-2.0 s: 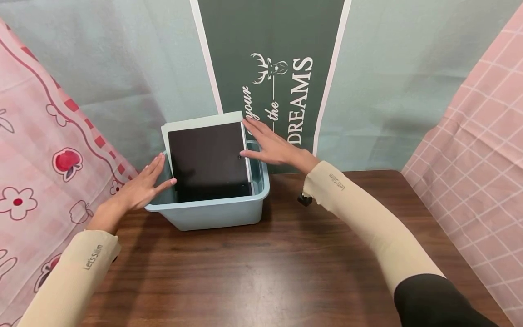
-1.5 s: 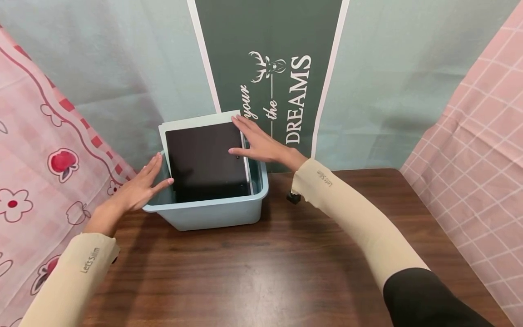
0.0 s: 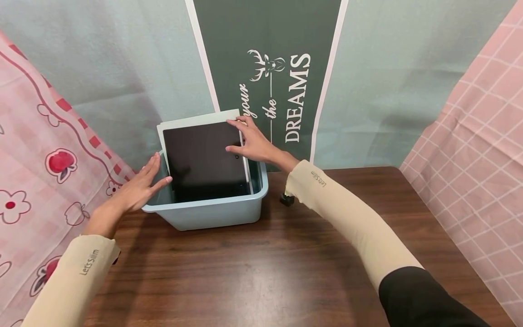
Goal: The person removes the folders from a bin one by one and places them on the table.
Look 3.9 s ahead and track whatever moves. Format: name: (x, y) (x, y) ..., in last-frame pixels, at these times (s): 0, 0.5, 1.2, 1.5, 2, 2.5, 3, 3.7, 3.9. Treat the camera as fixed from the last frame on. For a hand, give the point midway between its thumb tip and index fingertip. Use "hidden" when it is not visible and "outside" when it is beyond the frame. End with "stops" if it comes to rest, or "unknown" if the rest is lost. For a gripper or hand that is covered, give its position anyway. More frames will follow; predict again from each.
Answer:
black folder: (207, 163) (206, 162) (207, 163) (209, 162) (208, 161) (212, 156) (218, 145) (230, 132) (234, 126)
right hand: (230, 134) (227, 141) (229, 151) (232, 157) (232, 154) (236, 144) (244, 131) (259, 121) (266, 117)

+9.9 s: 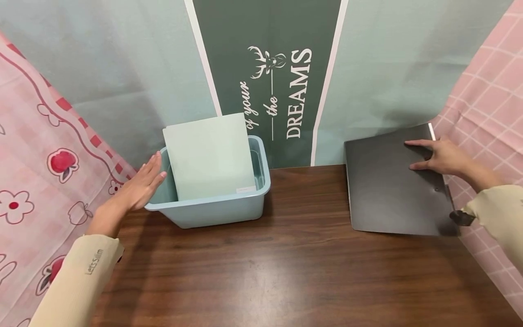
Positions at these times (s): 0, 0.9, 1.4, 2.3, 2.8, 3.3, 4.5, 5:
black folder: (397, 184) (401, 190) (398, 195) (395, 202) stops
right hand: (419, 155) (416, 167) (412, 174) (409, 184) (407, 180) (392, 170) (356, 158) (345, 151)

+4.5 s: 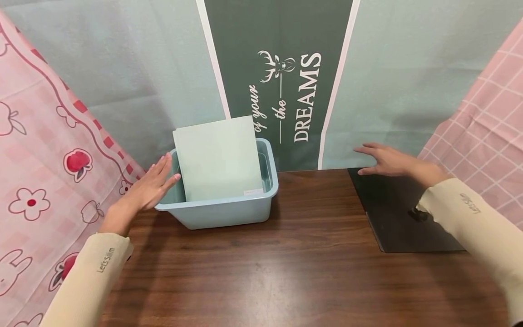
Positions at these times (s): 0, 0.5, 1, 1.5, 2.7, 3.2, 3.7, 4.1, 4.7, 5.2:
right hand: (364, 162) (353, 154) (343, 150) (333, 146) (303, 139) (289, 138) (277, 138) (268, 136) (259, 131) (253, 127)

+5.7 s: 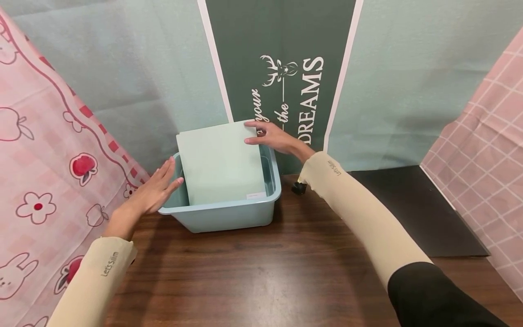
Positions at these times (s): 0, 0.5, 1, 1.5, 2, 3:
pale green folder: (222, 164) (222, 164) (227, 163) (227, 163) (226, 164) (234, 147)
right hand: (250, 132) (246, 137) (247, 140) (245, 145) (247, 149) (263, 132)

